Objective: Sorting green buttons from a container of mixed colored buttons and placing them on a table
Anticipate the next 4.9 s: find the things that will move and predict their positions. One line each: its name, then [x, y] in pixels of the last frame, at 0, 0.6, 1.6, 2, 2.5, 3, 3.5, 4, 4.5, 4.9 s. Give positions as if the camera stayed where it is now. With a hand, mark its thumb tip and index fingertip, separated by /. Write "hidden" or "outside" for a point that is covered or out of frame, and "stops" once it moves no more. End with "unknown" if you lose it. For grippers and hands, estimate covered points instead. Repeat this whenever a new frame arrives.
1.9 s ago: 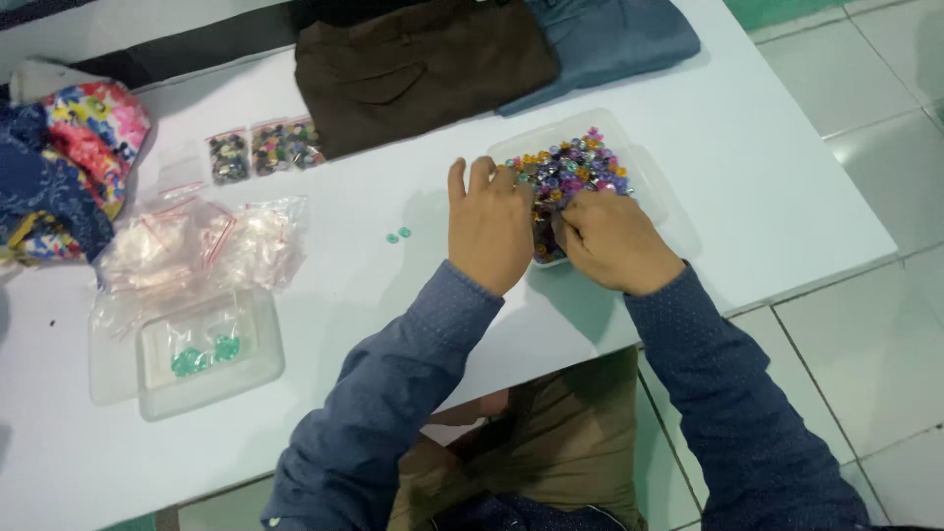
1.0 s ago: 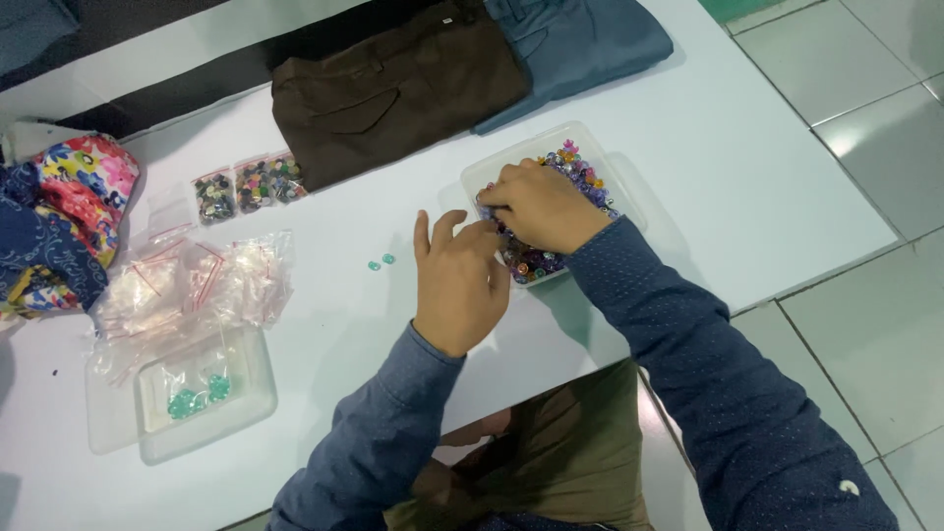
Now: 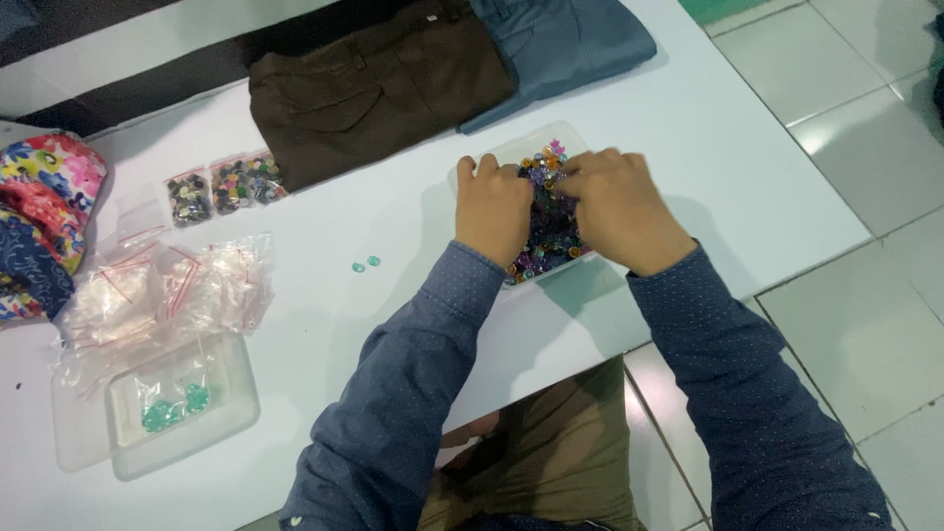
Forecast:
left hand: [513, 195]/[521, 199] [518, 201]/[518, 206] [520, 209]/[521, 212] [503, 192]/[504, 194] [515, 195]/[520, 192] [514, 195]/[527, 167] [525, 201]/[524, 193] [500, 182]/[508, 180] [492, 216]/[494, 206] [499, 227]/[500, 217]
right hand: [585, 200]/[565, 199] [574, 196]/[561, 187] [562, 196]/[549, 196] [533, 187]/[520, 167] [550, 176]/[544, 172] [561, 190]/[547, 187] [562, 184]/[553, 175] [535, 172]/[543, 157] [536, 161]/[540, 164] [547, 224]/[528, 212]

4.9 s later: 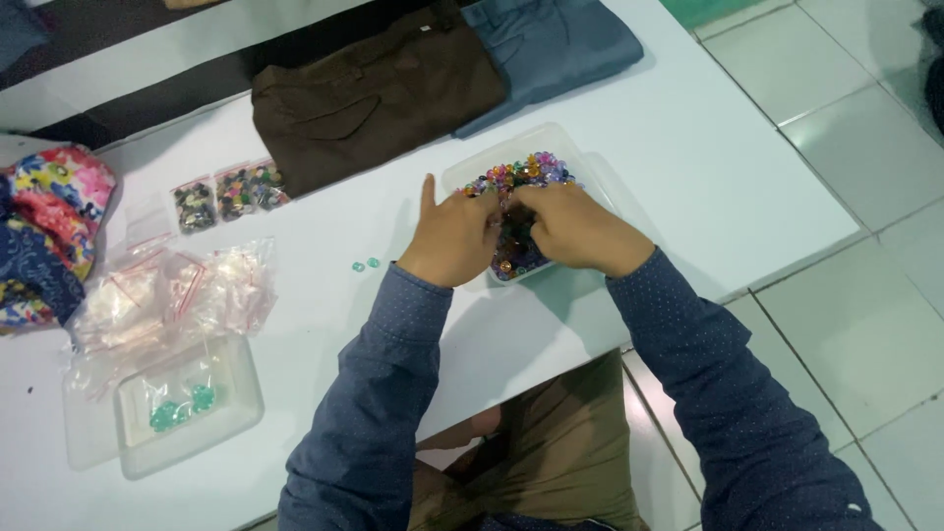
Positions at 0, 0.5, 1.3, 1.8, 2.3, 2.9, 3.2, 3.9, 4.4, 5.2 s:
green translucent button: hidden hidden hidden [484, 206] [362, 273] [354, 286] [356, 284] stops
green translucent button: hidden hidden hidden [498, 201] [399, 284] [364, 281] [362, 280] [369, 278] stops
left hand: [492, 228]/[494, 218] [479, 217]/[484, 211] [471, 204]/[473, 195] [485, 213]/[492, 197] [368, 276]/[363, 269] [358, 288]/[355, 282] [358, 290]/[355, 279] [395, 283]/[396, 266] [500, 204]/[515, 189] [508, 207]/[534, 190]
right hand: [538, 223]/[520, 213] [529, 228]/[511, 215] [499, 225]/[501, 221] [509, 211]/[495, 201] [396, 295]/[385, 287] [365, 289]/[362, 280] [364, 286]/[356, 278] [466, 289]/[452, 271] [537, 233]/[550, 236] [524, 259]/[530, 269]

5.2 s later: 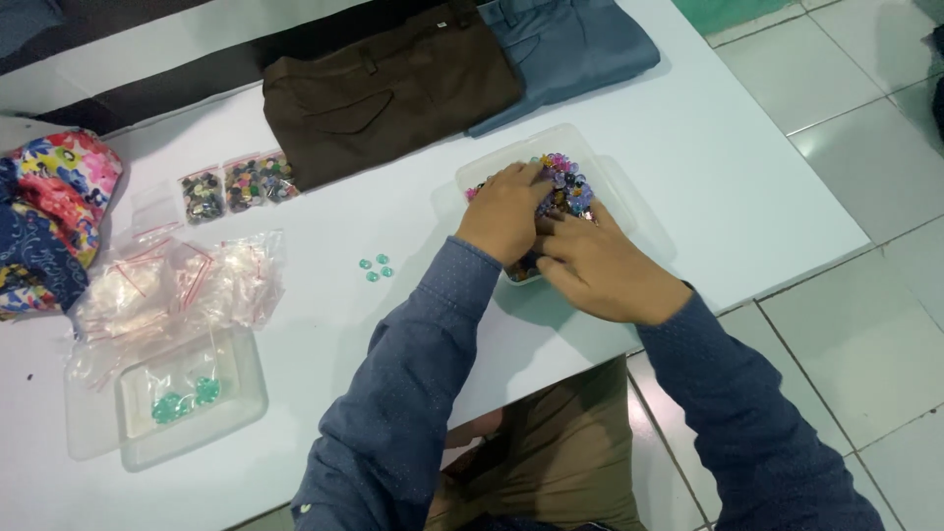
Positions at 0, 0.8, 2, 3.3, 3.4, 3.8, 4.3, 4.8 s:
left hand: [524, 207]/[551, 192] [495, 222]/[506, 214] [489, 204]/[511, 188] [485, 203]/[496, 196] [484, 201]/[495, 194] [496, 205]/[496, 187] [490, 220]/[495, 213] [488, 218]/[490, 203]
right hand: [542, 260]/[546, 271] [554, 202]/[528, 191] [577, 215]/[548, 203] [527, 193]/[513, 186] [539, 202]/[528, 199] [524, 189]/[519, 182] [544, 215]/[526, 212] [529, 213]/[507, 192]

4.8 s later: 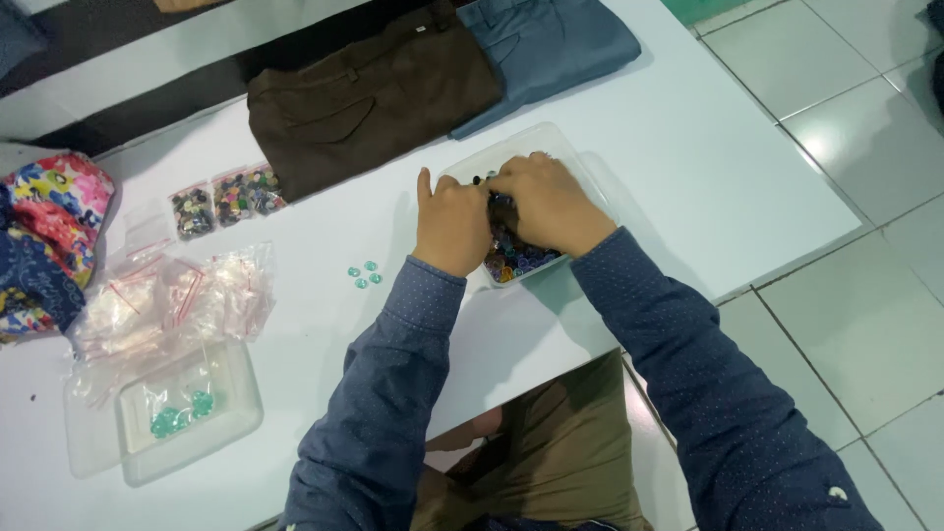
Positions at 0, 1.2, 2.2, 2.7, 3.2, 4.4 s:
green translucent button: hidden hidden [501, 193] [353, 297] [366, 299] [370, 300]
green translucent button: hidden hidden [518, 184] [393, 280] [376, 293] [381, 294]
left hand: [475, 220]/[476, 204] [497, 200]/[498, 200] [495, 204]/[504, 194] [346, 313]/[353, 294] [360, 313]/[360, 299] [351, 317]/[352, 308]
right hand: [514, 213]/[491, 193] [538, 180]/[526, 178] [521, 194]/[515, 184] [384, 296]/[379, 285] [371, 304]/[367, 294] [410, 348]/[402, 328]

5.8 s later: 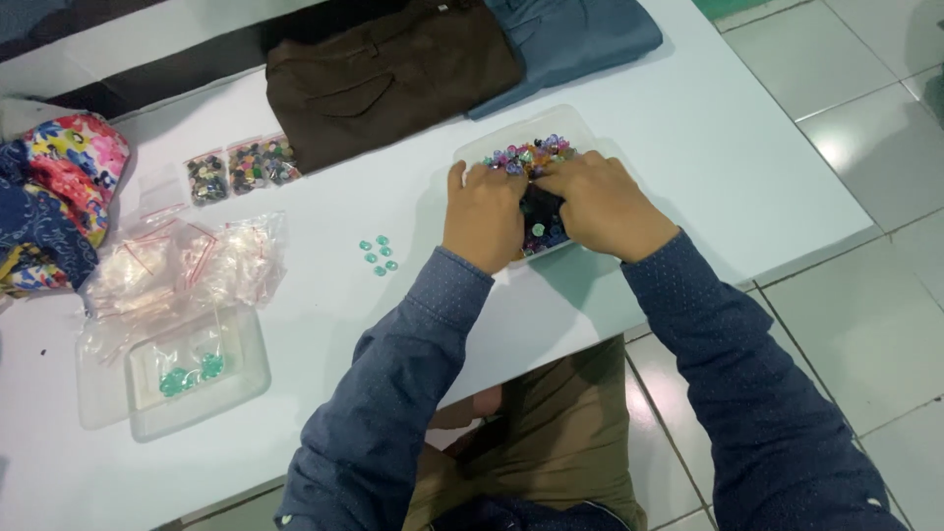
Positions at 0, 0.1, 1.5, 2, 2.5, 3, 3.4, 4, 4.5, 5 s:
left hand: [508, 205]/[520, 185] [512, 199]/[527, 175] [482, 188]/[507, 165] [549, 241]/[541, 211] [536, 195]/[544, 187] [520, 208]/[524, 189] [536, 189]/[537, 167] [546, 198]/[547, 193] [494, 181]/[488, 183] [517, 202]/[515, 186]
right hand: [566, 202]/[541, 188] [570, 216]/[549, 215] [513, 225]/[499, 221] [582, 175]/[556, 165] [607, 170]/[590, 152] [567, 190]/[549, 187] [551, 170]/[542, 144] [577, 154]/[553, 140] [525, 195]/[515, 199] [554, 175]/[541, 156]

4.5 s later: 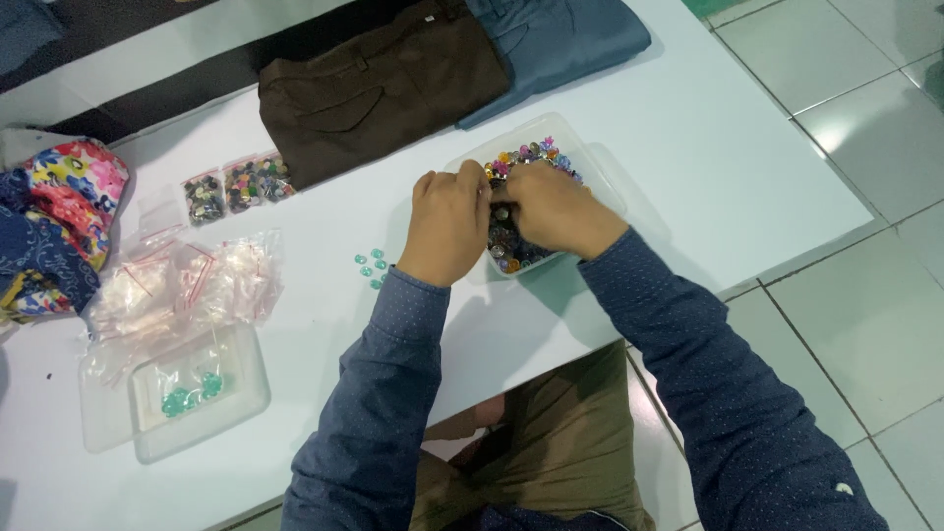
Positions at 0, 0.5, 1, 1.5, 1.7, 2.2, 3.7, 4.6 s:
green translucent button: hidden hidden hidden [508, 198] [426, 225] [361, 305] hidden [352, 307]
green translucent button: hidden hidden hidden [521, 194] [466, 223] [378, 297] hidden [363, 302]
small clear zip bag: hidden hidden hidden hidden hidden hidden [227, 289] [311, 232]
left hand: [485, 191]/[480, 192] [511, 210]/[509, 193] [511, 212]/[509, 204] [507, 208]/[509, 188] [427, 232]/[429, 219] [370, 312]/[366, 302] [269, 326]/[224, 313] [297, 265]/[298, 262]
right hand: [517, 204]/[507, 208] [546, 182]/[532, 163] [561, 186]/[541, 156] [527, 200]/[514, 187] [472, 230]/[465, 223] [390, 297]/[384, 295] [248, 295]/[249, 299] [332, 227]/[340, 204]

